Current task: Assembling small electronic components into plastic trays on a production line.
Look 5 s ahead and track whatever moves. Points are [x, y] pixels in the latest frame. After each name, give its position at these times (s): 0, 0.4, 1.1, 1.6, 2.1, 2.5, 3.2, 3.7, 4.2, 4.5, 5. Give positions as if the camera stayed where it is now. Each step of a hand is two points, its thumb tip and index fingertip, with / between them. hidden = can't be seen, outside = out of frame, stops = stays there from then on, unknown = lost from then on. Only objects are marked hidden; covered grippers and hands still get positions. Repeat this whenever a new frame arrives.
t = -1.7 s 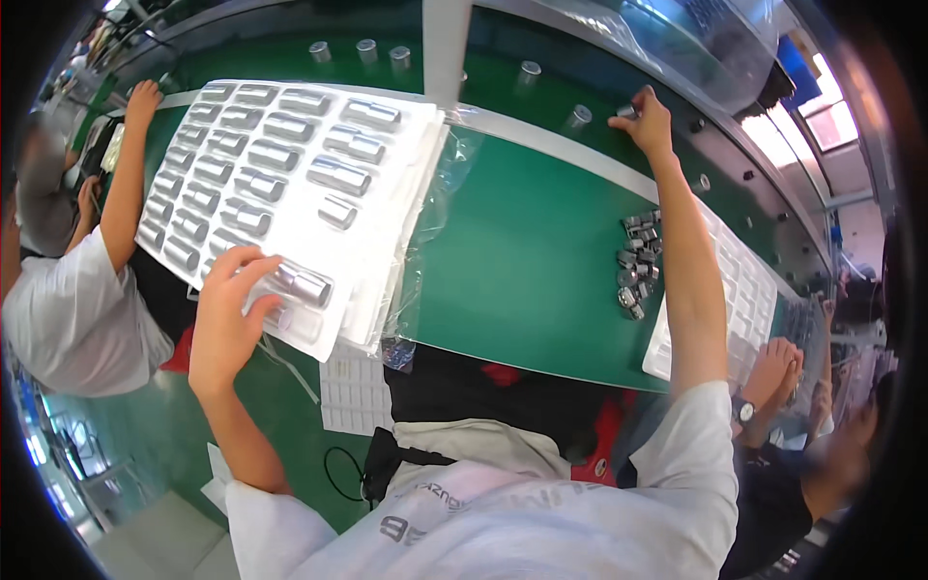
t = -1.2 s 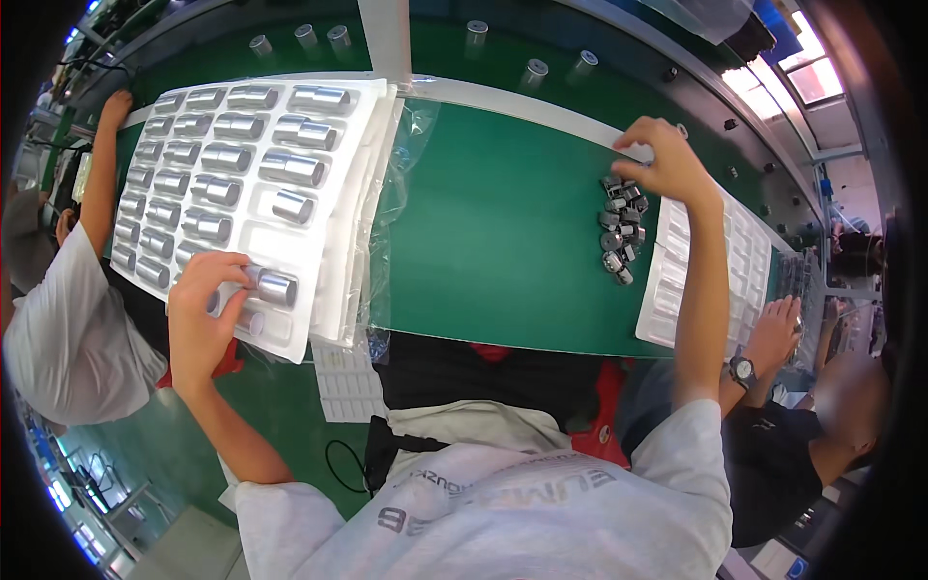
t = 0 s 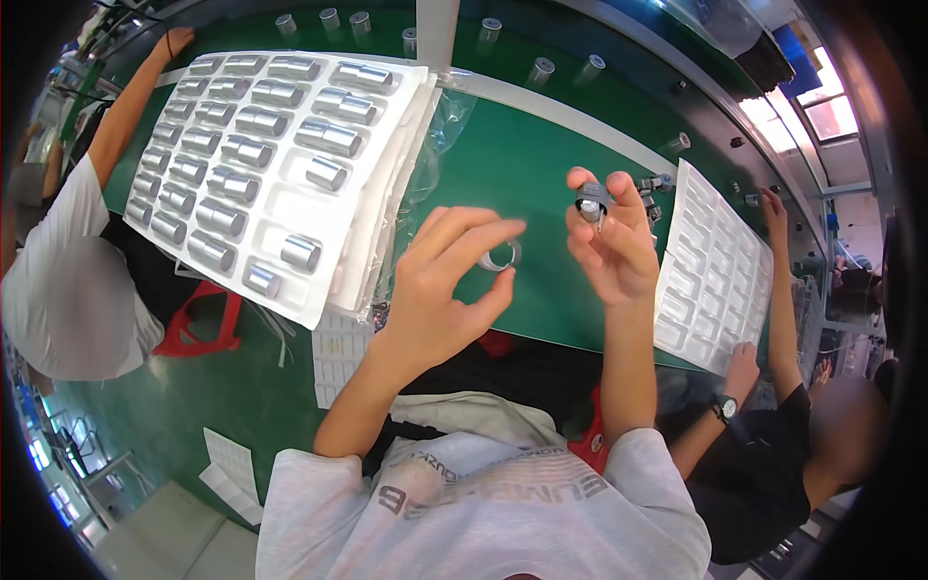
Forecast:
silver cylindrical shell: [499, 254] [503, 239] [515, 273] [518, 262] [519, 256] [529, 263] [524, 272] [528, 267] [518, 257] stops
dark plug insert: [590, 203] [577, 215] [578, 234] [550, 239] [553, 233] [539, 224] [553, 255] [564, 251] [553, 233] stops
left hand: [500, 268]/[520, 230] [498, 266]/[525, 219] [508, 279]/[511, 231] [513, 270]/[513, 238] [519, 262]/[502, 251] [535, 277]/[513, 241] [527, 281]/[519, 232] [524, 272]/[495, 248] [512, 253]/[485, 240] [509, 249]/[487, 235] [517, 255]/[504, 226]
right hand: [612, 228]/[611, 188] [588, 232]/[588, 179] [573, 258]/[572, 226] [550, 264]/[547, 220] [515, 264]/[553, 197] [537, 255]/[551, 208] [556, 279]/[546, 230] [578, 276]/[558, 237] [528, 276]/[548, 204] [510, 293]/[549, 198] [568, 243]/[561, 225]

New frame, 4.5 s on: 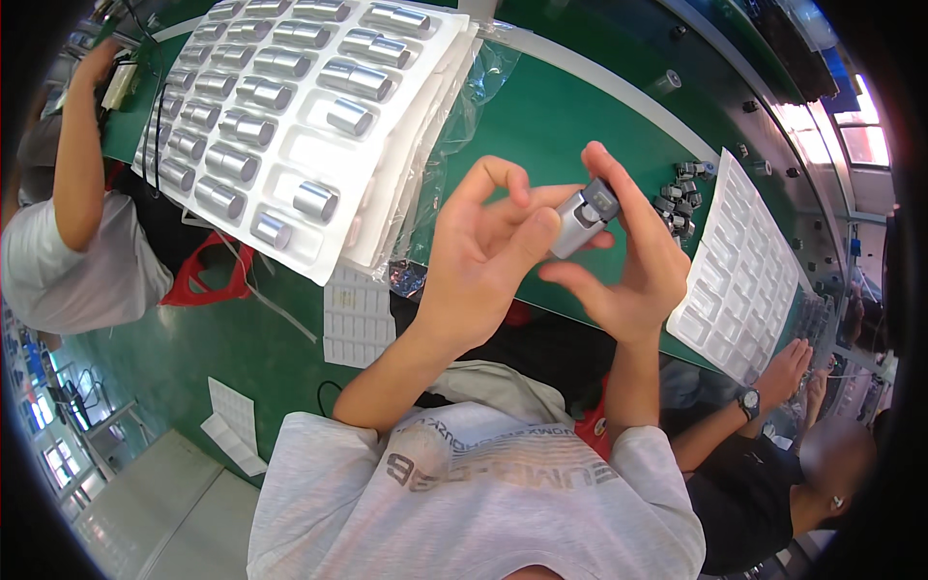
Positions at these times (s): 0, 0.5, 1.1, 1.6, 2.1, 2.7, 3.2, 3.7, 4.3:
silver cylindrical shell: [574, 226] [578, 231] [578, 240] [575, 224] [588, 214] [683, 45] [664, 34] stops
dark plug insert: [599, 202] [603, 208] [604, 224] [593, 205] [603, 207] hidden hidden hidden hidden
silver cylindrical shell: [316, 199] [316, 199] [316, 199] [316, 199] [316, 199] [316, 199] [326, 190] [388, 181] [511, 184]
dark plug insert: hidden hidden hidden hidden hidden hidden hidden outside [572, 145]
left hand: [552, 215]/[528, 197] [559, 224]/[548, 189] [562, 235]/[567, 222] [566, 236]/[555, 215] [584, 228]/[550, 216] [302, 230]/[301, 187] [314, 225]/[320, 188] [372, 201]/[380, 156] [486, 180]/[511, 133]
right hand: [546, 265]/[601, 165] [617, 218]/[611, 197] [613, 232]/[611, 217] [557, 257]/[606, 199] [566, 217]/[595, 174] [674, 57]/[675, 40] [631, 11]/outside [630, 2]/outside [574, 171]/[574, 120]

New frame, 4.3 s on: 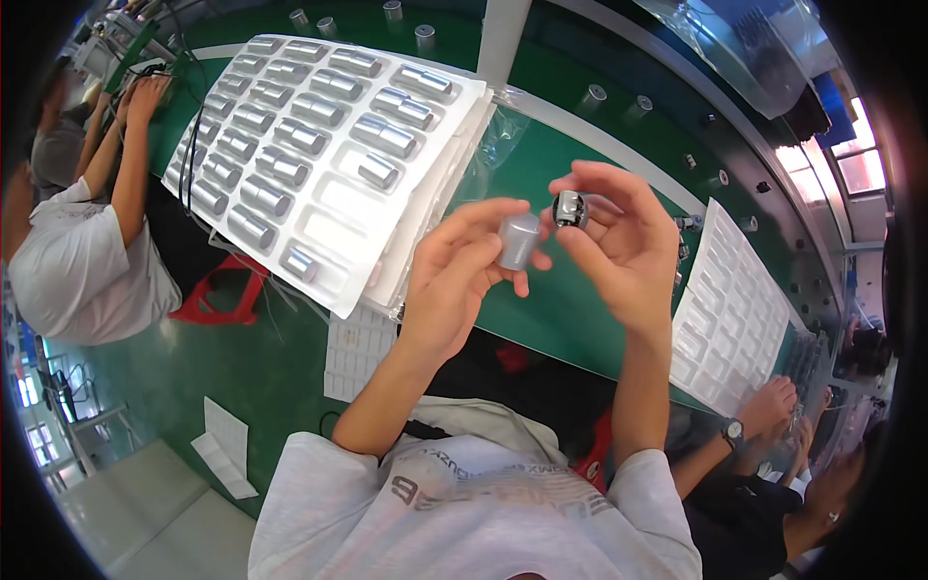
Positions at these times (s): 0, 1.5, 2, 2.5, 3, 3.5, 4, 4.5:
silver cylindrical shell: [516, 241] [543, 267] [545, 267] [543, 266] [552, 258] [578, 114] [636, 122] [636, 122]
dark plug insert: [568, 209] [570, 250] [575, 250] [569, 247] [565, 240] hidden hidden hidden
left hand: [496, 236]/[519, 196] [533, 248]/[555, 234] [540, 255]/[557, 233] [539, 250]/[558, 235] [545, 252]/[553, 232] [460, 266]/[462, 232] [304, 304]/[291, 261] [293, 274]/[274, 248]
right hand: [569, 230]/[572, 188] [580, 265]/[583, 250] [585, 262]/[587, 252] [579, 263]/[581, 241] [548, 255]/[560, 219] [605, 125]/[609, 94] [645, 69]/[648, 55] [632, 87]/[631, 79]

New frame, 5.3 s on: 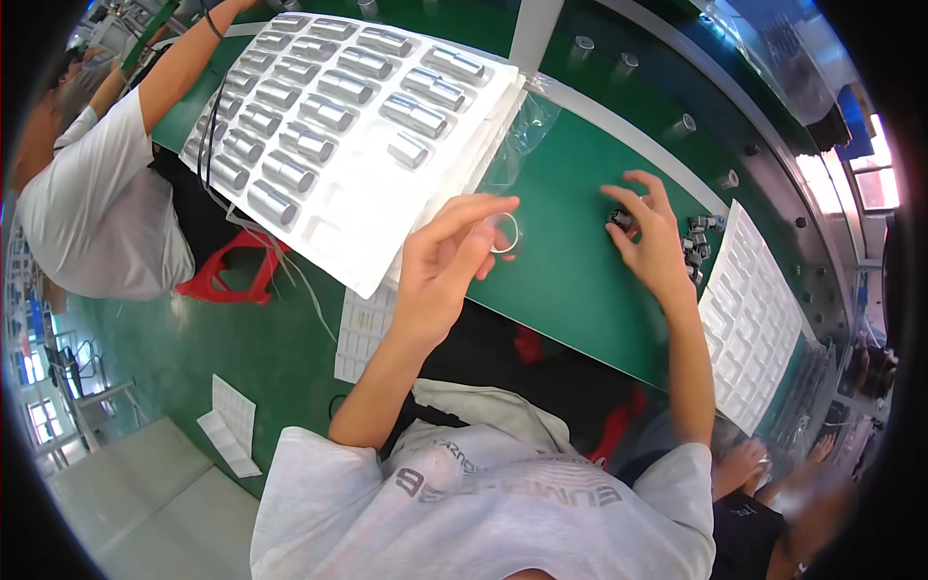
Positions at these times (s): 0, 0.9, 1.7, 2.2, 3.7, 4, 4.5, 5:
silver cylindrical shell: [500, 232] [589, 289] [553, 261] [549, 261] [569, 285] [568, 280] [568, 276] [558, 268]
dark plug insert: hidden hidden [594, 258] [601, 265] [596, 282] [596, 277] [594, 265] [586, 255]
dark plug insert: [621, 220] [623, 201] stops
left hand: [487, 230]/[506, 200] [563, 294]/[605, 261] [547, 280]/[547, 235] [547, 283]/[549, 243] [560, 303]/[568, 261] [563, 301]/[569, 256] [566, 299]/[568, 250] [565, 290]/[557, 251]
right hand: [615, 232]/[609, 202] [577, 301]/[571, 240] [587, 278]/[609, 233] [581, 278]/[600, 243] [589, 304]/[602, 270] [591, 296]/[604, 262] [593, 282]/[601, 246] [591, 270]/[599, 254]

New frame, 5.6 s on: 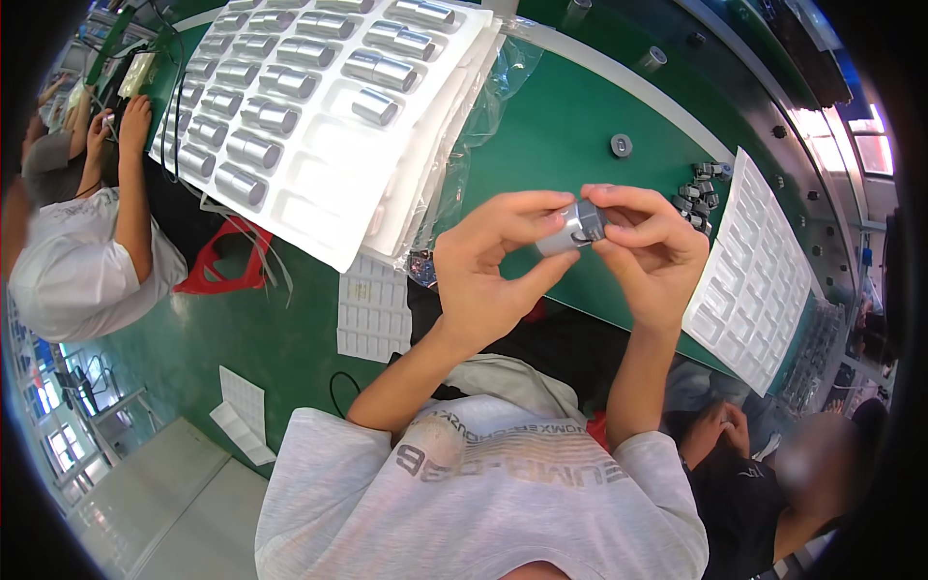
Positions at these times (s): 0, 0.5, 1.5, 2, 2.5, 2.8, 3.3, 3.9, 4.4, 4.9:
silver cylindrical shell: [561, 232] [568, 236] [580, 233] [566, 223] [563, 223] [680, 56] hidden hidden hidden hidden
dark plug insert: [589, 220] [595, 227] [610, 222] [579, 203] [578, 214] hidden hidden hidden hidden hidden
dark plug insert: hidden hidden hidden hidden hidden hidden hidden [657, 152] [635, 140] [635, 140]
left hand: [567, 258]/[558, 224] [567, 264]/[563, 236] [583, 268]/[576, 220] [574, 253]/[548, 210] [557, 255]/[543, 201] [457, 240]/[449, 204] [305, 236]/[283, 214] [190, 177]/[170, 168] [187, 126]/[186, 114] [168, 97]/[171, 94]
right hand: [596, 241]/[609, 231] [603, 242]/[615, 236] [606, 240]/[620, 233] [555, 229]/[582, 178] [566, 229]/[597, 188] [667, 62]/[690, 50] [647, 15]/[652, 12] [647, 148]/[655, 134] [422, 161]/[440, 157] [405, 133]/[425, 139]

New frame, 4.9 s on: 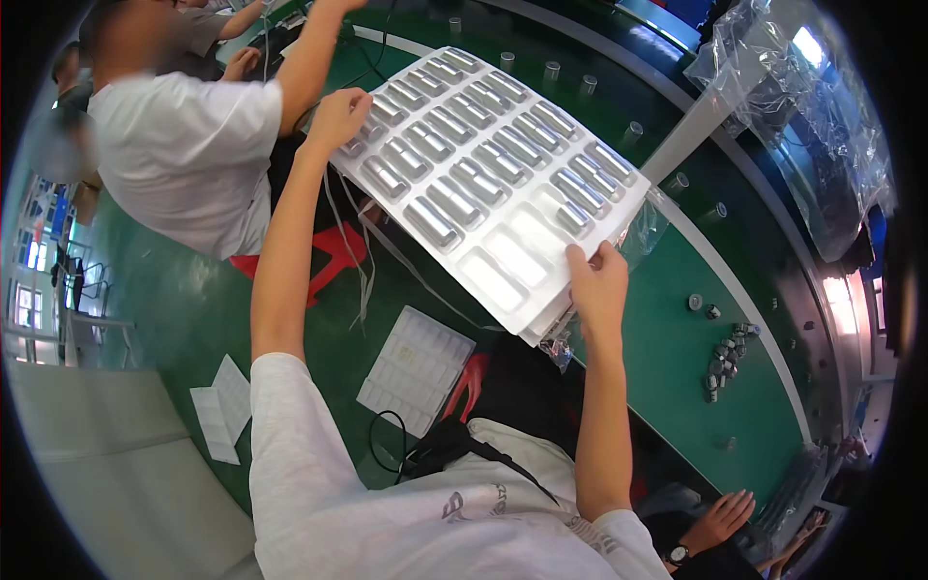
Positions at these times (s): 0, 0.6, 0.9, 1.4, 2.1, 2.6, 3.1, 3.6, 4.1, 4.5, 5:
white plastic tray of silver shells: [483, 171] [484, 176] [487, 178] [491, 172] [488, 170] [481, 162] [481, 158] [410, 136] [428, 176] [439, 176] [340, 112]
left hand: [366, 103]/[366, 102] [369, 99]/[363, 108] [369, 94]/[364, 103] [368, 96]/[373, 99] [395, 100]/[411, 99] [401, 97]/[418, 97] [406, 98]/[425, 96] [430, 94]/[448, 96] [449, 96]/[471, 94] [468, 141]/[483, 137] [293, 101]/[292, 94]
right hand: [568, 249]/[576, 259] [573, 254]/[581, 227] [576, 256]/[586, 220] [569, 259]/[589, 223] [592, 267]/[627, 224] [594, 275]/[633, 227] [601, 280]/[643, 229] [374, 210]/[382, 178] [423, 85]/[418, 69] [450, 111]/[450, 103] [293, 178]/[300, 171]

